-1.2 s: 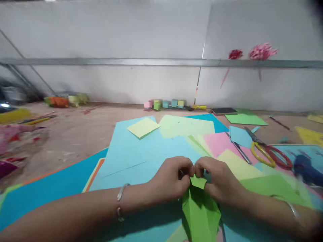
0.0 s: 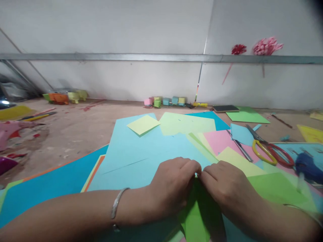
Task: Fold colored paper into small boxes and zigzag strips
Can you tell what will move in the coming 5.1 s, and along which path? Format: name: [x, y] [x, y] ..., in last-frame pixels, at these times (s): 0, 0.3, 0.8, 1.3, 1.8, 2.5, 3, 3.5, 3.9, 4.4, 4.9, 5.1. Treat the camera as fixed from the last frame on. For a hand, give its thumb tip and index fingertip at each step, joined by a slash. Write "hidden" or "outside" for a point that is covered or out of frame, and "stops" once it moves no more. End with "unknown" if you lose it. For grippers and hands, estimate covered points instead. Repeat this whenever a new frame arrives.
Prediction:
green origami paper box: [200, 212] [204, 210] [204, 209] [195, 205] [194, 163] [194, 146] [194, 153] [194, 156] [195, 157] [195, 164] [200, 155] [200, 155]
left hand: [192, 177]/[195, 180] [198, 166]/[194, 154] [202, 159]/[218, 180] [199, 158]/[216, 172] [187, 142]/[200, 158] [201, 167]/[196, 148] [203, 169]/[199, 153] [195, 171]/[197, 158] [196, 173]/[199, 159] [188, 161]/[192, 164] [196, 168]/[191, 153] [194, 166]/[193, 157]
right hand: [211, 173]/[208, 189] [207, 171]/[207, 184] [206, 177]/[201, 175] [202, 171]/[202, 176] [205, 155]/[204, 157] [201, 156]/[211, 170] [205, 157]/[206, 160] [202, 157]/[201, 159] [200, 157]/[199, 151] [197, 166]/[197, 167] [201, 153]/[199, 153] [200, 153]/[200, 154]

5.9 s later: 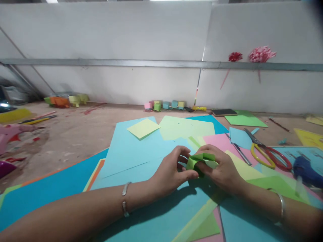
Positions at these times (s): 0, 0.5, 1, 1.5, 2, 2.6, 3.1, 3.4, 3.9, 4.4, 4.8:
green origami paper box: [199, 164] [201, 174] [203, 172] [201, 170] [195, 178] [195, 184] [193, 188] [194, 186] [189, 175] [191, 173] [190, 182]
left hand: [198, 174]/[190, 158] [191, 168]/[192, 170] [200, 164]/[204, 167] [197, 161]/[201, 167] [187, 173]/[190, 172] [184, 177]/[193, 178] [189, 178]/[192, 172] [186, 176]/[193, 174] [179, 177]/[193, 155] [189, 152]/[192, 151] [197, 157]/[201, 185]
right hand: [198, 162]/[196, 162] [201, 166]/[194, 167] [201, 163]/[199, 166] [204, 163]/[203, 166] [200, 173]/[201, 176] [207, 176]/[201, 178] [204, 187]/[197, 184] [197, 176]/[200, 182] [198, 174]/[194, 175] [201, 167]/[191, 166] [197, 172]/[196, 177]

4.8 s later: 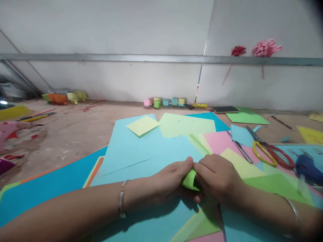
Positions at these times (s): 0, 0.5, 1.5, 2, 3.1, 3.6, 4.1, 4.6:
green origami paper box: [191, 180] [197, 189] [198, 168] [180, 141] [182, 122] stops
pale yellow paper square: [143, 126] [143, 126] [143, 126] [143, 126] [145, 124] [148, 126] [151, 131] [192, 145]
left hand: [197, 155]/[202, 183] [204, 163]/[209, 194] [196, 183]/[204, 154] [180, 147]/[180, 132] [154, 132]/[153, 127] [155, 136]/[153, 131] [150, 132]/[151, 129] [178, 146]/[178, 144]
right hand: [197, 171]/[196, 175] [203, 172]/[205, 186] [203, 162]/[199, 166] [205, 148]/[197, 153] [196, 159]/[190, 163] [196, 158]/[191, 163] [196, 159]/[191, 161] [205, 146]/[207, 132]

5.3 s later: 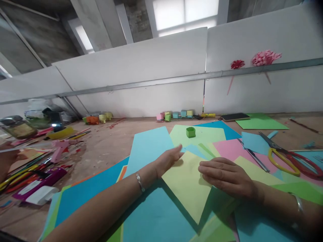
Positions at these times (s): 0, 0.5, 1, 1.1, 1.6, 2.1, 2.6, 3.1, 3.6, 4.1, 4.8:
pale yellow paper square: [189, 182] [190, 173] [194, 175] [194, 175] [205, 187] [209, 170] [209, 166] [209, 173] [210, 178] [214, 179] [209, 178]
left hand: [186, 150]/[193, 162] [190, 175]/[199, 165] [197, 167]/[202, 170] [199, 170]/[201, 172] [206, 182]/[204, 160] [198, 172]/[197, 176] [195, 167]/[193, 171] [193, 170]/[189, 172] [187, 179]/[190, 179] [187, 183]/[204, 179] [190, 194]/[199, 191]
right hand: [210, 180]/[205, 181] [205, 175]/[207, 180] [206, 168]/[210, 177] [206, 168]/[210, 176] [206, 166]/[205, 173] [212, 153]/[212, 159] [214, 150]/[213, 155] [209, 156]/[210, 162] [208, 162]/[209, 168] stops

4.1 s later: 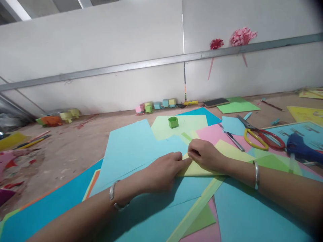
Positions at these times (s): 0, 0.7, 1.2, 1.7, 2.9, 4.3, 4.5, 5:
pale yellow paper square: [196, 168] [192, 168] [187, 169] [196, 167] [208, 169] [193, 170] [193, 177] [182, 168]
left hand: [169, 177]/[187, 169] [174, 186]/[183, 180] [143, 195]/[149, 201] [187, 183]/[189, 180] [195, 171]/[220, 178] [177, 154]/[181, 155] [179, 152]/[183, 155] [182, 154]/[177, 160]
right hand: [192, 152]/[194, 156] [191, 151]/[193, 158] [191, 152]/[193, 159] [192, 150]/[195, 154] [192, 149]/[193, 152] [189, 148]/[190, 149] [189, 153]/[191, 156] [188, 162]/[196, 163]

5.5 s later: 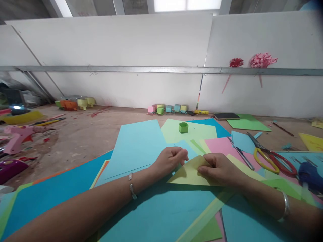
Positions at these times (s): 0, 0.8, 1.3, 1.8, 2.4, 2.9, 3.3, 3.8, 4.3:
pale yellow paper square: [192, 174] [192, 177] [191, 171] [197, 159] [195, 165] [191, 176] [191, 171] [189, 157] [192, 151]
left hand: [191, 151]/[186, 162] [193, 160]/[189, 163] [185, 143]/[188, 158] [184, 147]/[179, 153] [175, 157]/[181, 158] [176, 161]/[181, 163] [176, 159]/[184, 162] [180, 150]/[182, 150] [181, 154]/[185, 152]
right hand: [198, 169]/[207, 172] [198, 172]/[207, 173] [199, 166]/[208, 169] [203, 153]/[202, 148] [205, 153]/[203, 150] [210, 170]/[206, 178] [210, 181]/[209, 190] [204, 175]/[193, 170] [204, 152]/[209, 157]

